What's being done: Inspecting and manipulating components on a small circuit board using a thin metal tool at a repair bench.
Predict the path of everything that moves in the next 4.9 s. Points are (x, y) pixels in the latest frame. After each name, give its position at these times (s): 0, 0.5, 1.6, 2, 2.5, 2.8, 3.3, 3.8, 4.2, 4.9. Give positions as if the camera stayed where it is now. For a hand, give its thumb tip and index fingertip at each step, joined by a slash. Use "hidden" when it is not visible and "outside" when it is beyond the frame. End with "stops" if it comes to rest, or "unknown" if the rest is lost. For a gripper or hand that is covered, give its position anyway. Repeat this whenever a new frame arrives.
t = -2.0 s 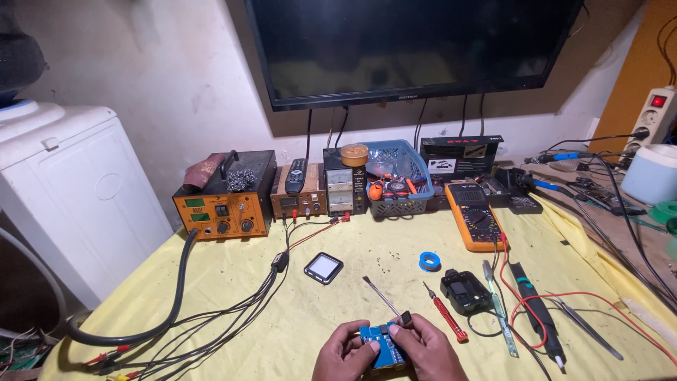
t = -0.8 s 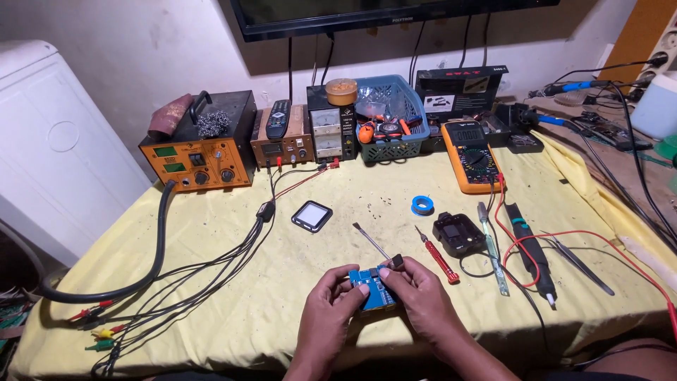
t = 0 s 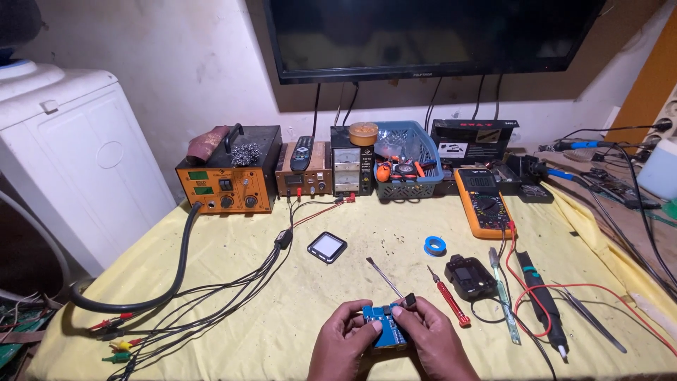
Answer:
small blue circuit board with attached black module: (385, 328) (385, 326) (384, 325) (385, 326) (385, 327) (385, 328) (385, 327) (384, 325) (383, 315) (374, 300)
left hand: (378, 323)/(374, 305) (377, 321)/(371, 303) (378, 321)/(372, 304) (379, 323)/(375, 304) (379, 325)/(376, 304) (379, 325)/(375, 306) (378, 325)/(374, 306) (378, 324)/(372, 304) (377, 306)/(378, 292) (367, 290)/(367, 276)
right hand: (393, 307)/(390, 311) (393, 303)/(388, 306) (393, 305)/(392, 312) (396, 307)/(390, 309) (396, 308)/(389, 311) (396, 308)/(389, 312) (395, 306)/(390, 309) (390, 309)/(389, 309) (394, 303)/(388, 295) (388, 287)/(380, 283)

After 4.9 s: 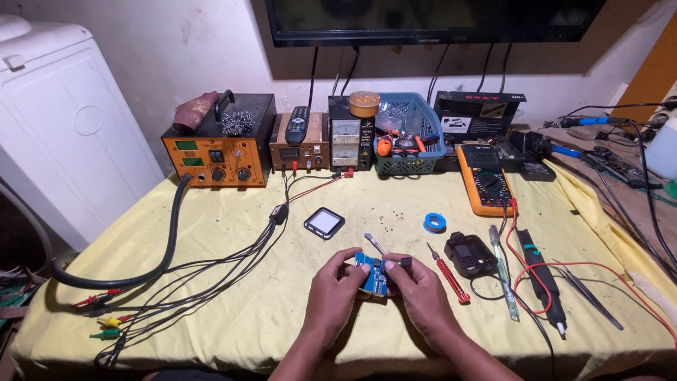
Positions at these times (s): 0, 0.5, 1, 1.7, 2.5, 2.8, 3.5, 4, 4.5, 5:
right hand: (387, 263)/(379, 259) (387, 267)/(380, 257) (391, 266)/(381, 258) (402, 261)/(391, 259) (409, 258)/(392, 266) (409, 258)/(398, 268) stops

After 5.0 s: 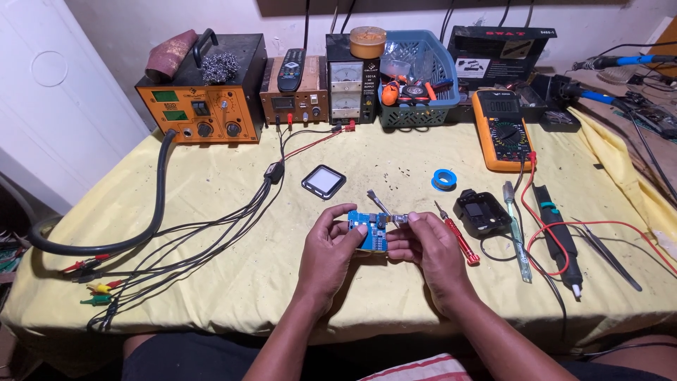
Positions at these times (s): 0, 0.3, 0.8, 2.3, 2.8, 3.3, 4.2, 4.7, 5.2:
left hand: (366, 228)/(357, 205) (371, 230)/(362, 206) (375, 233)/(366, 207) (376, 235)/(367, 210) stops
right hand: (412, 214)/(402, 224) (397, 221)/(396, 225) (396, 225)/(396, 226) (394, 228)/(396, 228) (394, 227)/(395, 228) (392, 229)/(393, 234) stops

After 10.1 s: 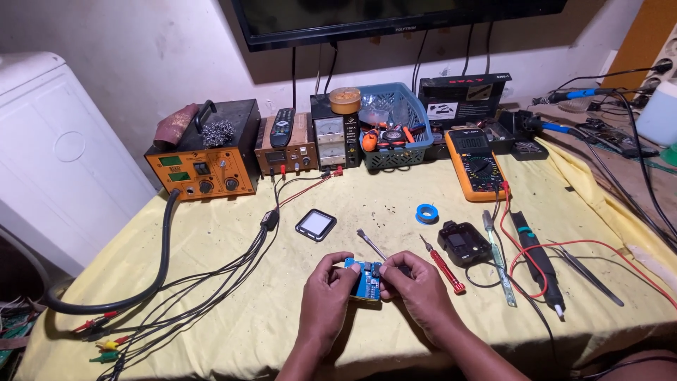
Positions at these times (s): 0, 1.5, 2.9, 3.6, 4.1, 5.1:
left hand: (357, 265)/(356, 259) (345, 259)/(357, 260) (340, 269)/(355, 260) (351, 272)/(355, 261) (358, 268)/(356, 262) (364, 272)/(357, 259)

